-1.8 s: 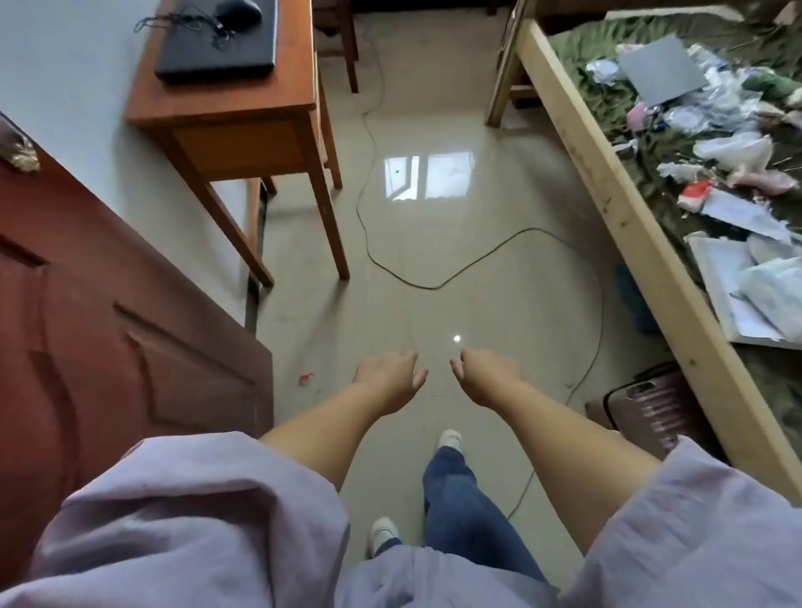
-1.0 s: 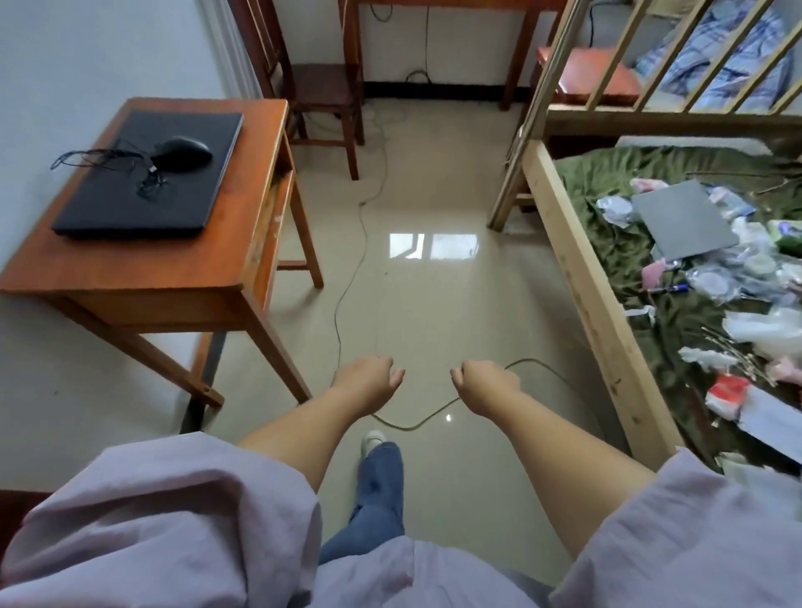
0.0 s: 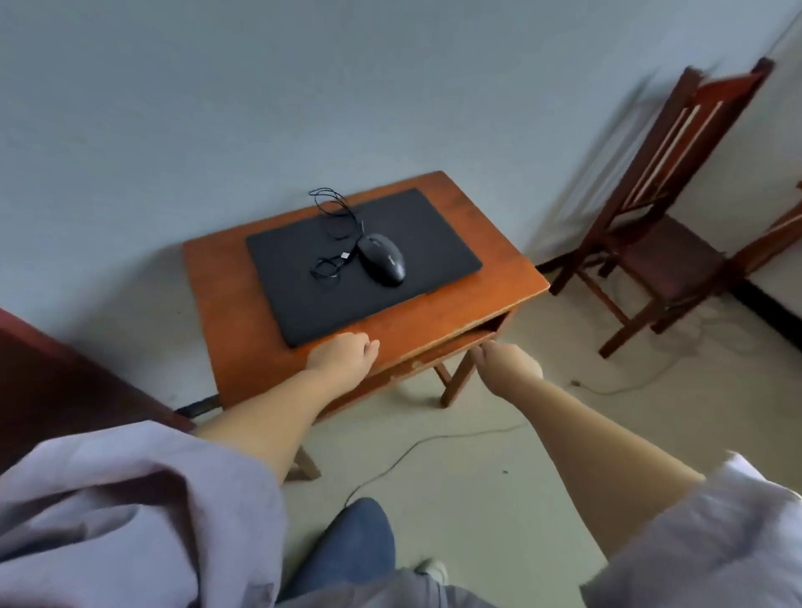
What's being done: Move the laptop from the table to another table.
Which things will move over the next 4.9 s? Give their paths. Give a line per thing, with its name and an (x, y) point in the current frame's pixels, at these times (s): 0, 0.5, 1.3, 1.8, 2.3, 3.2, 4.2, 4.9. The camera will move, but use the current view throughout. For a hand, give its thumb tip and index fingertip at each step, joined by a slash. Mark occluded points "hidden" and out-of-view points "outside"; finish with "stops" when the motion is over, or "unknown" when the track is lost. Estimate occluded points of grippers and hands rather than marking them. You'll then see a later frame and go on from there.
black laptop: (361, 263) (361, 263) (365, 272) (446, 267) (684, 379) outside outside outside
left hand: (373, 338)/(360, 359) (273, 259)/(267, 277) (251, 259)/(251, 292) (349, 212)/(345, 244) (608, 274)/(576, 291) outside outside outside
right hand: (483, 355)/(483, 366) (447, 239)/(445, 243) (440, 212)/(452, 234) (549, 231)/(542, 260) outside outside outside outside

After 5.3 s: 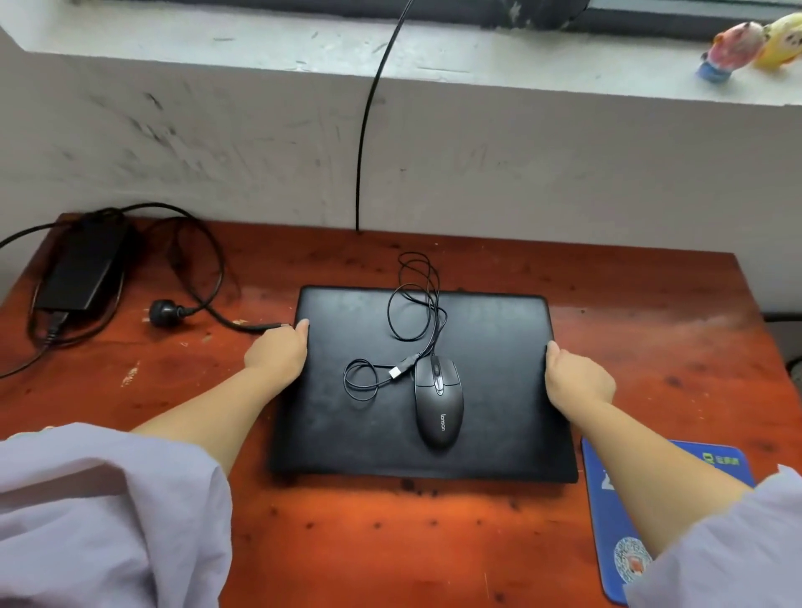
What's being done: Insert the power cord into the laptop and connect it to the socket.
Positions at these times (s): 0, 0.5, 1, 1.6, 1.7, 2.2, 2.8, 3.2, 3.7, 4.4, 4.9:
black laptop: (424, 380) (430, 384) (414, 379) (431, 383) (433, 383) (441, 382) (456, 392) (466, 400) (465, 366) stops
black charger cable with barrel connector: (261, 328) (261, 328) (268, 328) (286, 318) (288, 313) (290, 293) (297, 295) (298, 312) (294, 310) stops
black power cord with three-pin plug: (164, 313) (164, 313) (164, 313) (164, 313) (164, 313) (164, 313) (164, 313) (164, 313) (164, 313) (175, 309) (30, 390)
left hand: (300, 320)/(285, 342) (296, 349)/(285, 362) (246, 329)/(249, 321) (269, 319)/(269, 312) (273, 311)/(276, 306) (269, 289)/(280, 281) (276, 291)/(285, 289) (289, 307)/(288, 304) (279, 323)/(285, 302) (65, 444)/(52, 417) (54, 461)/(5, 432)
right hand: (558, 345)/(560, 362) (549, 334)/(559, 331) (372, 283)/(378, 273) (306, 275)/(327, 289) (307, 270)/(327, 296) (323, 253)/(337, 278) (316, 257)/(329, 281) (311, 277)/(328, 296) (323, 297)/(329, 286) (171, 320)/(187, 310) (30, 377)/(28, 385)

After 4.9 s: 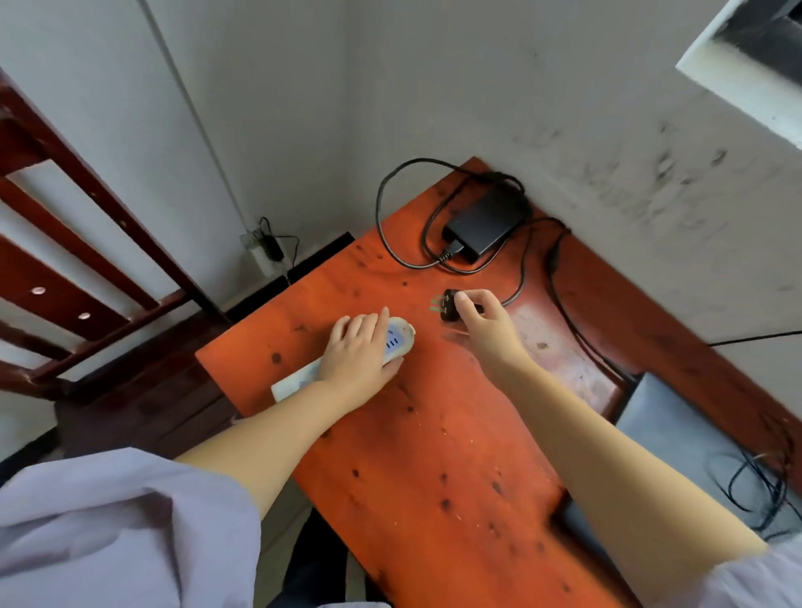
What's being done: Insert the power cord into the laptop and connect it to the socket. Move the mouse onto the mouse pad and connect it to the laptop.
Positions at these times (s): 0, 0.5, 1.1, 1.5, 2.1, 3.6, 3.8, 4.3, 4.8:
black wired mouse: (764, 600) (764, 600) (764, 600) (764, 600) (764, 600) (764, 600) (764, 600) (761, 587) outside
black power cord with three-pin plug: (452, 305) (403, 322) (392, 331) (387, 333) (388, 334) (382, 333) (382, 333) (382, 333) hidden
left hand: (401, 354)/(382, 304) (378, 364)/(353, 325) (378, 363)/(352, 326) (377, 365)/(353, 330) (377, 365)/(351, 328) (509, 444)/(524, 418) (614, 507)/(633, 476) (689, 529)/(739, 510) (748, 560)/(743, 552)
right hand: (457, 294)/(452, 299) (398, 326)/(399, 313) (407, 329)/(397, 320) (395, 330)/(394, 325) (417, 336)/(392, 320) (603, 471)/(598, 435) (709, 575)/(705, 542) (719, 586)/(762, 572) outside

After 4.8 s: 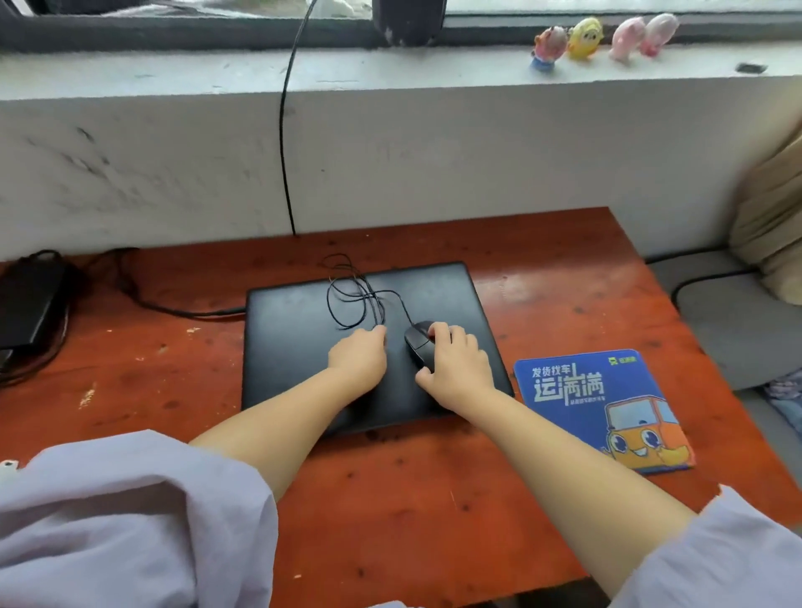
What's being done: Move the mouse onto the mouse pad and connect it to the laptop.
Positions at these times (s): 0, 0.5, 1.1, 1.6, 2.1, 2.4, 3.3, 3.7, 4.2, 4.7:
black laptop: (370, 347) (370, 347) (370, 347) (370, 347) (370, 347) (364, 354) (391, 339) (392, 336) (394, 336) (399, 335)
black wired mouse: (426, 347) (628, 409) (641, 419) stops
left hand: (370, 344)/(377, 339) (533, 307)/(554, 289) (589, 276)/(608, 261) (523, 250)/(539, 225) (471, 268)/(448, 266) (466, 267)/(454, 278) (474, 240)/(459, 248) stops
right hand: (424, 368)/(434, 335) (615, 427)/(640, 403) (638, 267)/(629, 254) (604, 263)/(591, 258) (561, 259)/(550, 264) (556, 258)/(545, 255) (510, 261)/(499, 260) (506, 255)/(495, 258) (500, 266)/(491, 261) (494, 269)/(485, 261)

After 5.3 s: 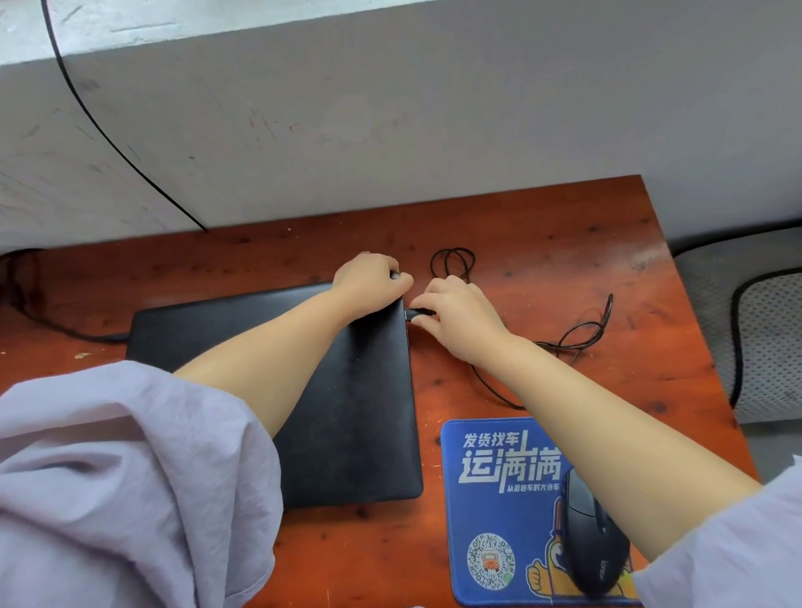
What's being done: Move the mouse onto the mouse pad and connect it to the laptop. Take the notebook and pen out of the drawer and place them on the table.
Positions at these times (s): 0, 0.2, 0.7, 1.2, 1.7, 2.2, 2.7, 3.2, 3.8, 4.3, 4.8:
black laptop: (276, 395) (275, 394) (302, 375) stops
left hand: (400, 275)/(386, 290) (404, 278)/(396, 286) (357, 298)/(347, 275) (462, 513)/(477, 485) outside outside outside outside outside outside outside
right hand: (413, 312)/(407, 300) (414, 316)/(415, 306) (451, 325)/(455, 296) (538, 572)/(555, 541) outside outside outside outside outside outside outside

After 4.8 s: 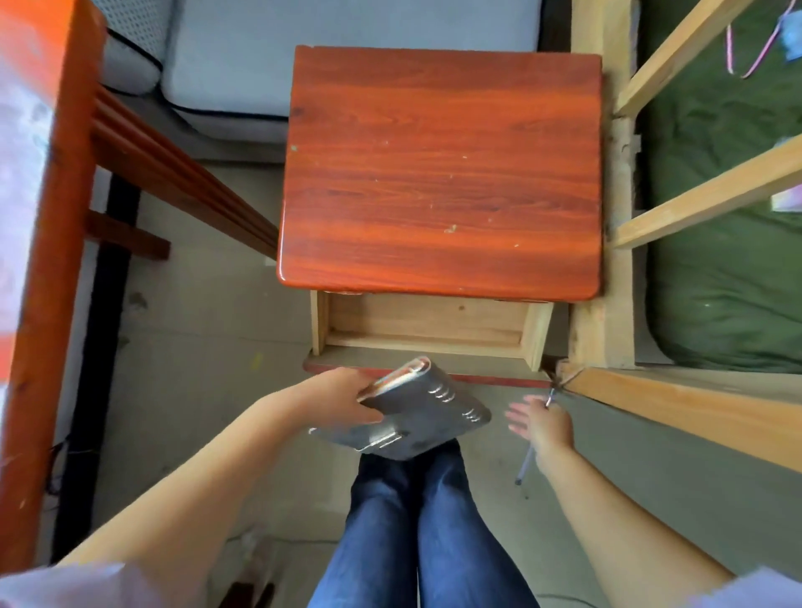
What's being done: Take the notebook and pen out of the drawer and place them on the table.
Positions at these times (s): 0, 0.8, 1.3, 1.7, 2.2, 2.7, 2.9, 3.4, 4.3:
wooden drawer with red front: (430, 338) (438, 326) (434, 300) (435, 298) hidden hidden hidden hidden hidden
grey ring-binder notebook: (407, 411) (439, 390) (418, 351) (405, 359) (248, 368) outside hidden outside outside
slim silver pen: (536, 436) (499, 389) (467, 331) (476, 335) (484, 365) outside outside outside outside
left hand: (377, 417)/(375, 407) (406, 386)/(421, 374) (385, 340)/(401, 335) (380, 357)/(387, 350) (180, 389)/(219, 368) outside outside outside outside
right hand: (532, 405)/(519, 404) (503, 366)/(496, 354) (483, 320)/(477, 320) (492, 321)/(481, 311) (450, 245)/(453, 258) outside outside outside outside

